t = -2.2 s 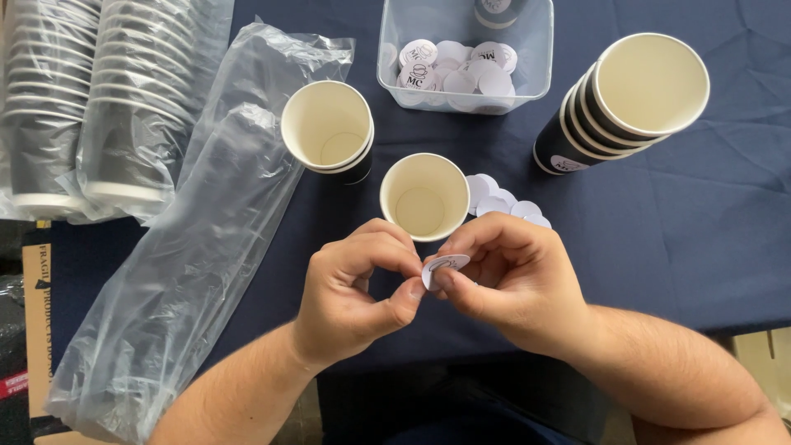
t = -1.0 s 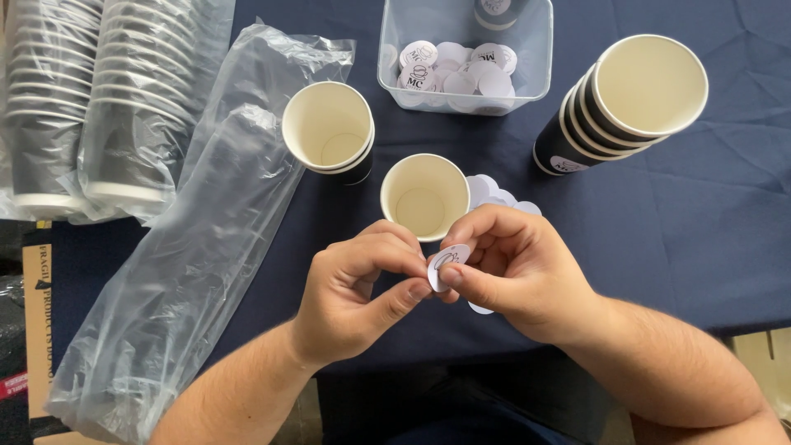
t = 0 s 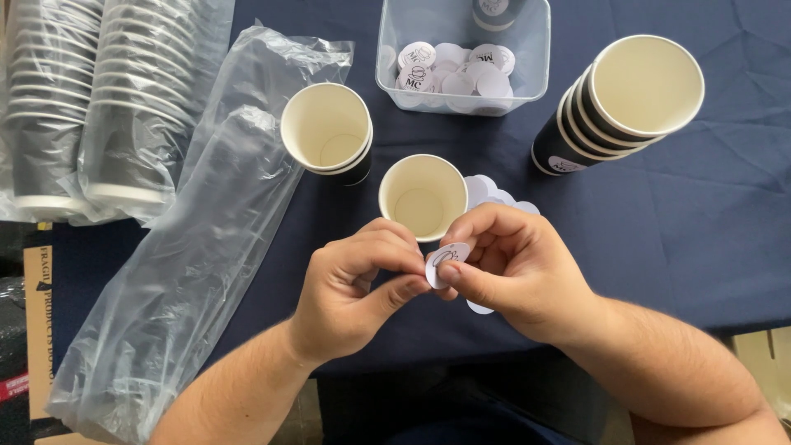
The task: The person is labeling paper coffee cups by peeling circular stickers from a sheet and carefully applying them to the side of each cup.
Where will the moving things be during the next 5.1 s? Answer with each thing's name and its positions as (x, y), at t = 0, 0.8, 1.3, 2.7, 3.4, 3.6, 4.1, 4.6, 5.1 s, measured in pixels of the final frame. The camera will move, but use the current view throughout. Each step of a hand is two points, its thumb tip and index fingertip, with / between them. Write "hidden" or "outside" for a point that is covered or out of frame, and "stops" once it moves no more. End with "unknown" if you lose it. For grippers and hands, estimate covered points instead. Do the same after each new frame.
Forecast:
round white MC logo sticker: (446, 263) (446, 259) (441, 260) (427, 261) stops
right hand: (446, 274)/(453, 249) (446, 268)/(451, 247) (439, 273)/(444, 246) (448, 271)/(429, 259) (452, 268)/(428, 262) (450, 269)/(433, 270) stops

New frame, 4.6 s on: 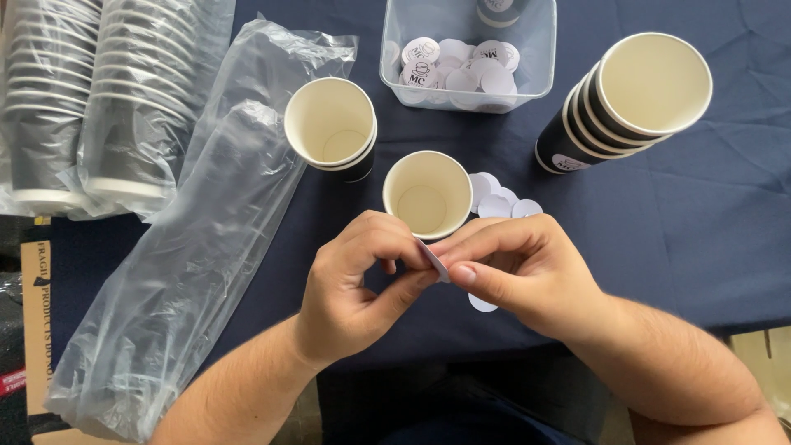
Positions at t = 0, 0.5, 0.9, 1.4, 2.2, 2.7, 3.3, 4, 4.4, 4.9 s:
black paper cup: (428, 198) (428, 198) (428, 198) (428, 198) (428, 198) (428, 198) (428, 198) (409, 212) (393, 213) (389, 219)
round white MC logo sticker: (435, 262) (433, 263) (434, 263) (425, 263) (442, 256) (515, 204) (491, 209) (547, 216) (454, 231) (454, 235)
round white sticker backing: hidden hidden hidden hidden (438, 271) (465, 266) stops
left hand: (435, 272)/(426, 270) (434, 273)/(422, 274) (437, 275)/(428, 273) (438, 291)/(425, 269) (434, 278)/(425, 276) (430, 273)/(431, 286) (441, 256)/(373, 166) (363, 223)/(409, 171) (375, 252)/(410, 178) (395, 281)/(415, 199)
right hand: (454, 273)/(441, 263) (453, 272)/(438, 268) (451, 272)/(441, 272) (443, 288)/(444, 278) (467, 260)/(465, 254) (554, 201)/(532, 195) (504, 218)/(519, 157) (572, 215)/(567, 199) (479, 243)/(475, 226) (481, 240)/(468, 206)

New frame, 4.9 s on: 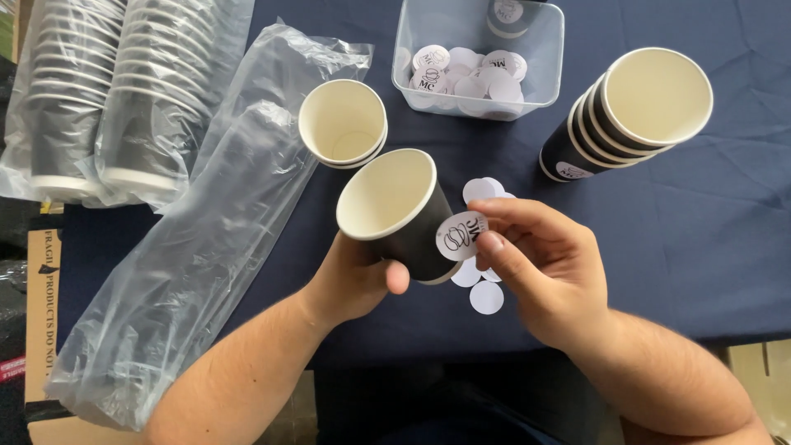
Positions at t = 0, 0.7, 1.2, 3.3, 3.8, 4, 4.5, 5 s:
black paper cup: (399, 216) (391, 217) (392, 227) (397, 242) (400, 246) (398, 248) (432, 265) (779, 43)
round white MC logo sticker: (461, 235) (443, 261) (442, 253) (440, 273) (443, 276) (442, 276) (579, 171) (699, 79)
left hand: (403, 276)/(424, 199) (410, 300)/(371, 177) (424, 309)/(364, 177) (416, 338)/(379, 189) (422, 341)/(382, 192) (419, 344)/(382, 190) (432, 339)/(428, 192) (348, 177)/(257, 130)
right hand: (488, 241)/(476, 208) (461, 259)/(468, 246) (455, 254)/(460, 247) unknown

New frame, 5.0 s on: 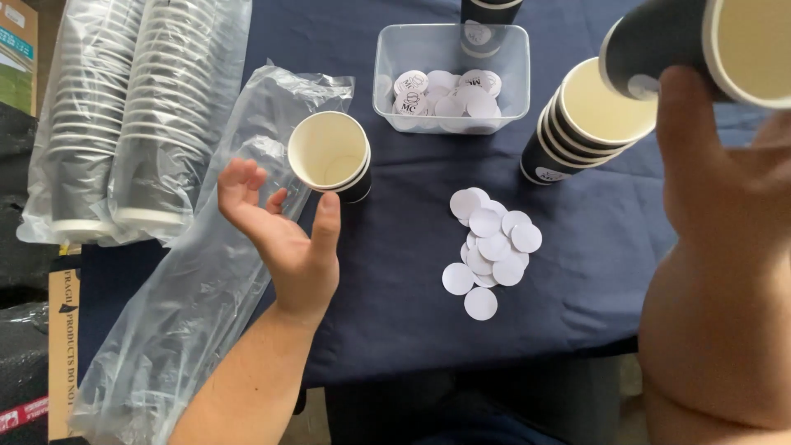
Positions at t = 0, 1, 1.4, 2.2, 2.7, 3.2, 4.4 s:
black paper cup: (704, 49) (618, 93) stops
black paper cup: (328, 151) (389, 233) (388, 231) (342, 209) (341, 212) (385, 226) (390, 228)
black paper cup: (349, 190) (439, 243) (438, 239) (439, 221) (439, 175) (431, 163) (431, 163)
round white sticker backing: hidden hidden hidden hidden hidden (479, 223) (438, 283)
left hand: (328, 201)/(244, 166) (382, 295)/(385, 182) (383, 284)/(380, 185) (293, 199)/(309, 169) (356, 223)/(312, 175) (422, 242)/(381, 182) (421, 283)/(421, 278)
right hand: (682, 66)/(754, 49) (424, 324)/(442, 173) (434, 285)/(423, 182) (453, 268)/(435, 177) (429, 212)/(448, 139) (461, 240)/(471, 201) (455, 283)/(460, 279)

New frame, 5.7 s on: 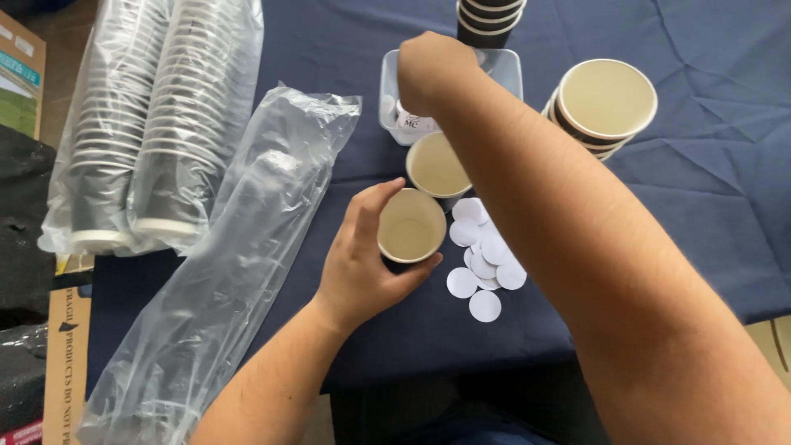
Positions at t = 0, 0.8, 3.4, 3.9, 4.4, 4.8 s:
round white MC logo sticker: hidden hidden (501, 181) (493, 173) (476, 185) (463, 203)
right hand: (422, 90)/(417, 86) (422, 120)/(427, 96) (514, 179)/(507, 181) (507, 171)/(501, 169) (480, 184)/(479, 175) (470, 198)/(472, 190)

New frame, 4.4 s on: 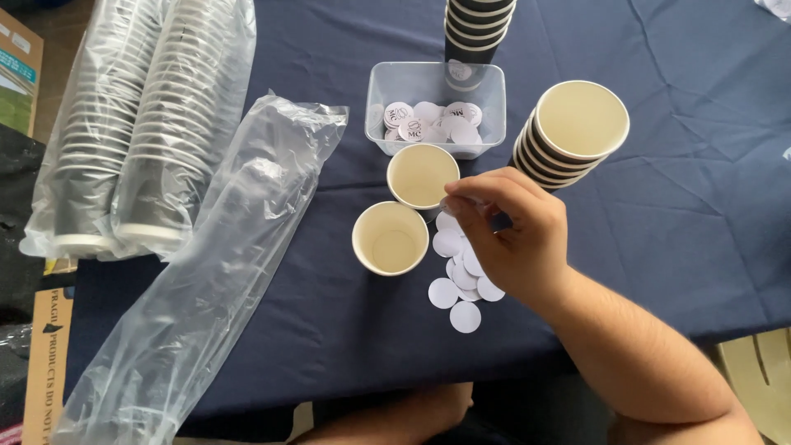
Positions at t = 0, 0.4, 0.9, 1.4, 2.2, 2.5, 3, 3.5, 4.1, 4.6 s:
round white MC logo sticker: (447, 203) (435, 220) (422, 235) (409, 222) (397, 224) stops
right hand: (451, 201)/(450, 193) (442, 216)/(444, 207) (429, 227)/(429, 227) (406, 245)/(402, 235) stops

